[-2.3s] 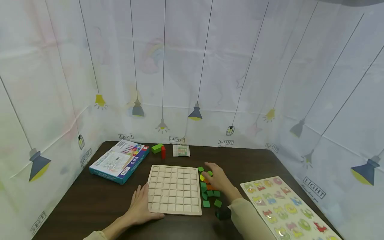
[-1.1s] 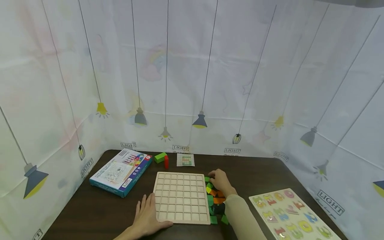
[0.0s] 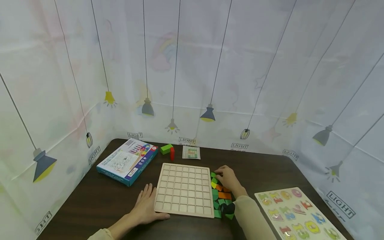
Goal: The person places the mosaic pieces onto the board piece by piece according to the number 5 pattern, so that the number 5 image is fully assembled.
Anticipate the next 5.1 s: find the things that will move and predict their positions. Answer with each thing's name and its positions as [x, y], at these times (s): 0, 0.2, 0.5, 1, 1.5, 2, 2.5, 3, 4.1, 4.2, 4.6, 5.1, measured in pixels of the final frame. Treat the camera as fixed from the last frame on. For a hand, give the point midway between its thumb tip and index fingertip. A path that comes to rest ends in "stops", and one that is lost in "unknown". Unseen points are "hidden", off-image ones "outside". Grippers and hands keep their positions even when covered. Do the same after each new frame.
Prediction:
light green square tile: [214, 175] [214, 175] [213, 174] [215, 172] [205, 172] [199, 174] stops
right hand: [221, 172] [220, 172] [220, 173] [221, 171] [213, 170] [206, 172] [206, 173] [206, 173] [222, 171] [223, 172] [225, 175] [229, 174]

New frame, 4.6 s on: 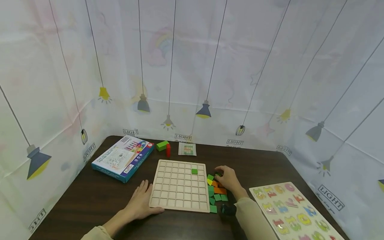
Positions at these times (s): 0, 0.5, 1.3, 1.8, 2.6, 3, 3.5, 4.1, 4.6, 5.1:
light green square tile: [218, 175] [218, 175] [217, 173] [205, 170] [188, 170] stops
right hand: [221, 171] [224, 170] [223, 169] [212, 166] [195, 165] [194, 166] [194, 166] [202, 165] [214, 168] [218, 172]

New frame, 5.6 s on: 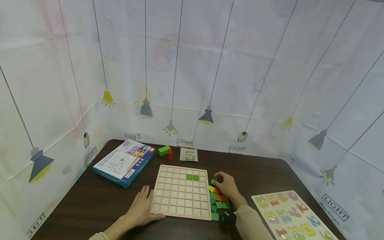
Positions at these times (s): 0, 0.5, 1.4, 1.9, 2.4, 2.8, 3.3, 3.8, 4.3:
light green square tile: [214, 181] [212, 179] [192, 173] [183, 173] stops
right hand: [219, 178] [218, 176] [198, 170] [190, 170] [189, 171] [189, 171] [195, 171] [213, 174] [230, 180]

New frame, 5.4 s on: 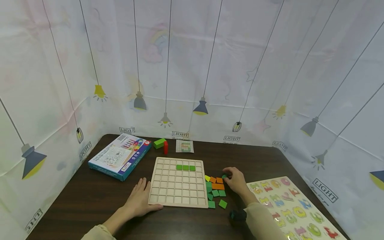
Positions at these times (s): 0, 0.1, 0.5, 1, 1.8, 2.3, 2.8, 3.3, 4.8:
dark green quarter-circle tile: [224, 177] [224, 177] [217, 172] [197, 168] [175, 166] stops
right hand: [229, 173] [229, 173] [222, 168] [203, 163] [182, 161] [179, 163] [179, 163] [181, 163] [225, 174]

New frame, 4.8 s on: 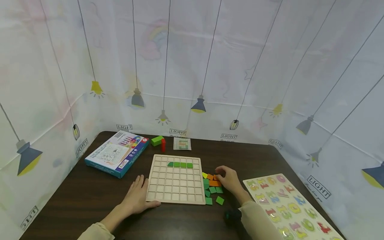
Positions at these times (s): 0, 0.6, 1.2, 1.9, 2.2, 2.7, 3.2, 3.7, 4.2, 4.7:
orange square tile: [216, 177] [216, 177] [218, 176] [207, 170] [197, 168] [182, 169] [171, 169] stops
right hand: [221, 171] [222, 173] [223, 173] [212, 167] [203, 165] [189, 165] [178, 165] [177, 166] [180, 165] [193, 166]

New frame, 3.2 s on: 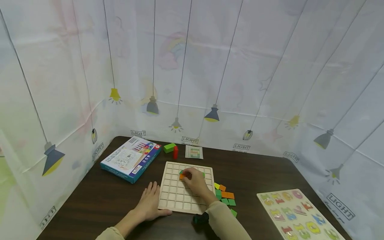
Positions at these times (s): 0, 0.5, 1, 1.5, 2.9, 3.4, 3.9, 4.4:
orange square tile: [223, 188] [223, 188] [223, 188] [223, 188] [222, 188] [224, 186] [221, 182] [203, 181]
right hand: [189, 173] [188, 173] [191, 173] [205, 174] [228, 182] [231, 182] [227, 179] [211, 177]

